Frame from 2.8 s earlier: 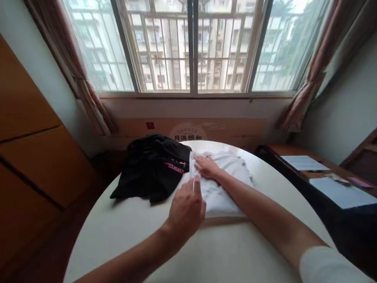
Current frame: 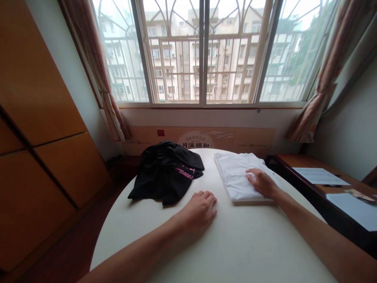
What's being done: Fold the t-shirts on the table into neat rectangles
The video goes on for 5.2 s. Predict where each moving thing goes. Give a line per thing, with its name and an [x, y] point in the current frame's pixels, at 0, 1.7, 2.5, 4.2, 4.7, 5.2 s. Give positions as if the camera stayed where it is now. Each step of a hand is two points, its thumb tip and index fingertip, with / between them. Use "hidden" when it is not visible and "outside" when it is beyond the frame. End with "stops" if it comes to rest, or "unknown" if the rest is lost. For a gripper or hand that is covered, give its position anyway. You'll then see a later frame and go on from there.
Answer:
folded white t-shirt: [244, 176] [273, 179] stops
black t-shirt with pink lettering: [167, 171] [205, 173] [213, 193] [227, 202] [208, 195] [200, 178]
left hand: [216, 213]/[216, 208] [197, 183]/[200, 181] [183, 167]/[182, 163] [205, 212]/[210, 208] [177, 163]/[178, 164] [175, 145]/[167, 147]
right hand: [247, 175]/[244, 173] [247, 162]/[243, 162] [248, 169]/[246, 169] [269, 156]/[264, 168] [260, 178]/[259, 181] unknown

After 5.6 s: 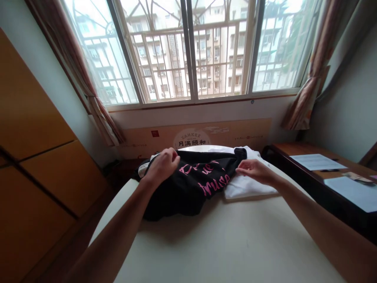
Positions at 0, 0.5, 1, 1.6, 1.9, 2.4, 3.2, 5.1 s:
black t-shirt with pink lettering: [191, 181] [189, 175] [197, 188] [193, 184] [199, 183] [195, 186] [205, 192] [213, 214]
left hand: [178, 159]/[176, 160] [182, 188]/[189, 177] [163, 157]/[167, 164] [161, 161]/[161, 162] [168, 166]/[164, 176] [215, 208]/[213, 203] [154, 165]/[156, 170] [155, 178]/[154, 181]
right hand: [236, 171]/[240, 172] [222, 170]/[222, 173] [252, 147]/[251, 149] [214, 212]/[213, 213] [257, 157]/[256, 157] [239, 174]/[242, 165] [282, 150]/[278, 147] [252, 163]/[251, 157]

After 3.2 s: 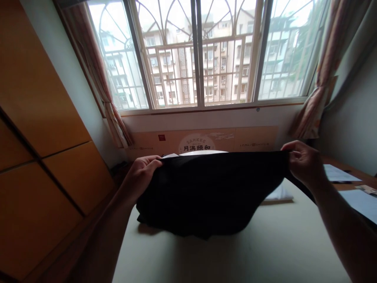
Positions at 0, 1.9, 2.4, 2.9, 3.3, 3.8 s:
black t-shirt with pink lettering: [209, 191] [216, 217] [214, 215] [213, 213] [215, 213] [216, 212]
left hand: [165, 164]/[166, 169] [162, 178]/[161, 181] [151, 148]/[151, 149] unknown
right hand: [284, 156]/[280, 153] [256, 168]/[255, 162] [260, 166]/[258, 160] [273, 166]/[269, 165] [248, 163]/[246, 161] [227, 159]/[227, 157]

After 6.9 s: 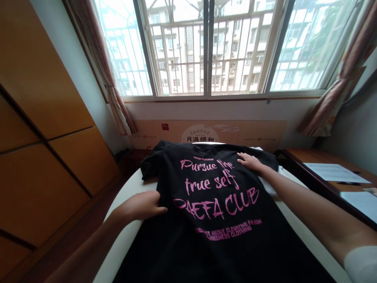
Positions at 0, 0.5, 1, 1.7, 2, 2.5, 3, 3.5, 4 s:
left hand: [168, 206]/[157, 208] [150, 211]/[135, 215] [166, 145]/[166, 140] [177, 150]/[174, 150] [178, 152]/[177, 151] [186, 139]/[183, 143] [179, 136]/[180, 133] [181, 138]/[182, 135] [184, 148]/[184, 140]
right hand: [237, 159]/[236, 154] [237, 159]/[236, 154] [238, 159]/[236, 153] [239, 157]/[242, 162] [238, 150]/[240, 145] [234, 152]/[234, 151] [235, 148]/[233, 146] [234, 142]/[233, 142] [222, 151]/[226, 143]

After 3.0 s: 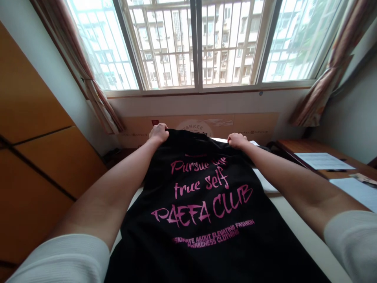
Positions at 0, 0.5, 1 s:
left hand: [168, 133]/[169, 130] [170, 135]/[171, 132] [175, 146]/[175, 137]
right hand: [229, 143]/[227, 142] [228, 137]/[227, 137] [216, 147]/[220, 139]

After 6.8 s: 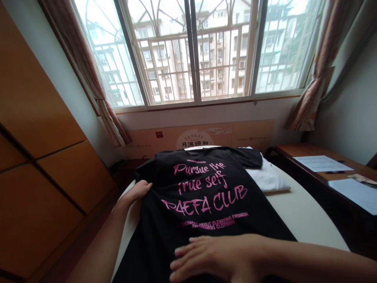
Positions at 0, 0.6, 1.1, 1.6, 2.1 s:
left hand: [154, 185]/[150, 193] [153, 183]/[150, 192] [158, 208]/[147, 217] unknown
right hand: outside/[170, 265] [247, 166]/[246, 161] [250, 165]/[248, 161] [232, 180]/[228, 169] [224, 191]/[222, 175]

